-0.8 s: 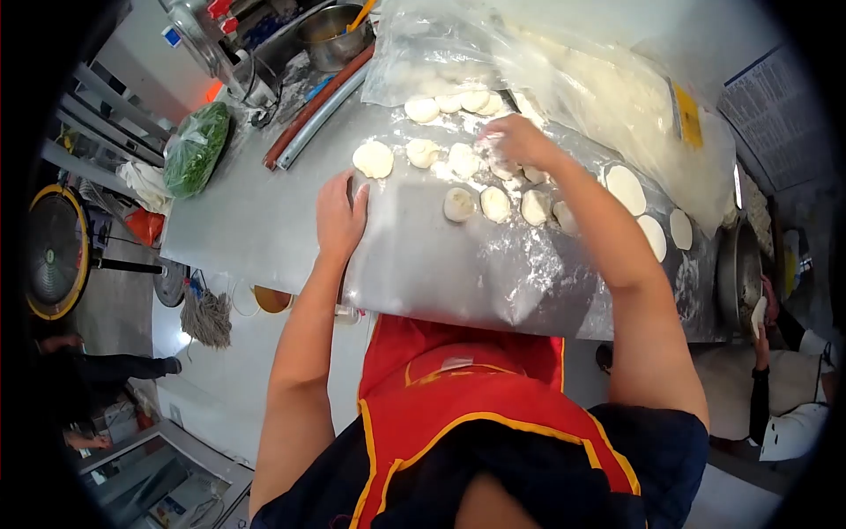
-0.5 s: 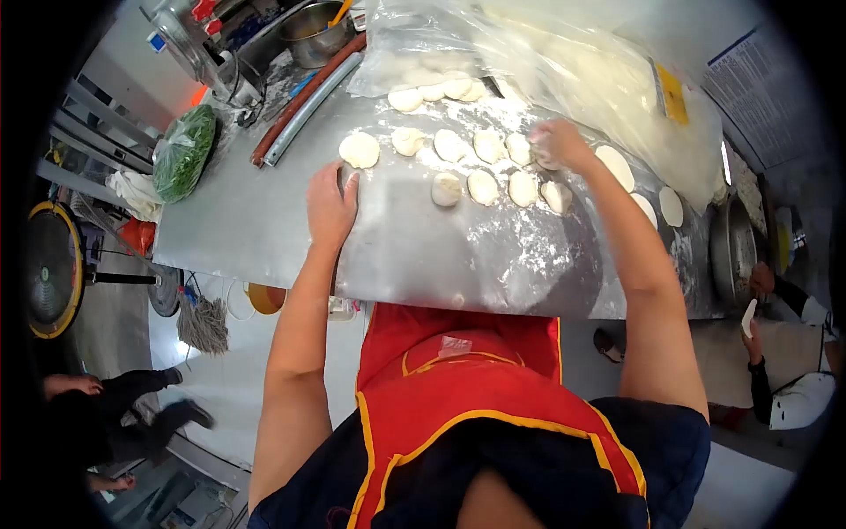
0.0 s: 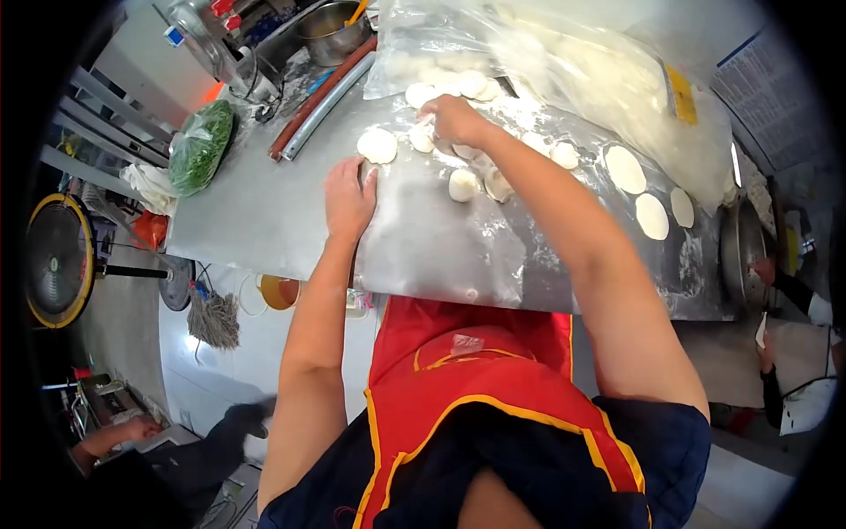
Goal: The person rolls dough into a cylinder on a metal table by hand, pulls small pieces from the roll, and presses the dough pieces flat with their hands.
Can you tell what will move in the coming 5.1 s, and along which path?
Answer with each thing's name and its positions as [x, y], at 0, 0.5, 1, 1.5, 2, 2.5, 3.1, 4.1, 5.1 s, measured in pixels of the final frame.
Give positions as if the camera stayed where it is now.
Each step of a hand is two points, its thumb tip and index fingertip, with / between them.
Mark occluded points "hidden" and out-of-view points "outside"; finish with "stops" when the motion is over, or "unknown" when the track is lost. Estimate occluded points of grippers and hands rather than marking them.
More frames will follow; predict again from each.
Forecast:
small dough piece: [422, 138] [422, 138] [422, 138] [422, 138] [422, 138] [456, 151] hidden [441, 123] hidden
small dough piece: [466, 142] [466, 142] [466, 142] [466, 142] [466, 142] [492, 162] hidden [474, 153] [459, 155]
small dough piece: [534, 143] [534, 143] [534, 143] [534, 143] [534, 143] [534, 143] [529, 137] hidden [507, 147]
small dough piece: [464, 185] [464, 185] [464, 185] [464, 185] [464, 185] [502, 190] [513, 184] [488, 187] [488, 187]
small dough piece: [537, 186] [537, 186] [537, 186] [537, 186] [537, 186] [560, 168] [535, 162] [543, 156] [543, 156]
small dough piece: [568, 196] [568, 196] [568, 196] [568, 196] [566, 193] hidden hidden [537, 159] [555, 157]
left hand: [374, 171]/[361, 158] [372, 176]/[361, 163] [373, 171]/[364, 159] [373, 172]/[364, 161] [381, 172]/[364, 151] [510, 206]/[504, 163] [528, 191]/[524, 159] [467, 148]/[458, 121] [440, 200]/[436, 173]
right hand: [440, 127]/[424, 117] [539, 175]/[513, 160] [522, 89]/[531, 76] [504, 156]/[487, 150] [580, 159]/[588, 136] [552, 175]/[564, 147] [539, 137]/[547, 123] [536, 162]/[549, 137] [554, 214]/[565, 188]

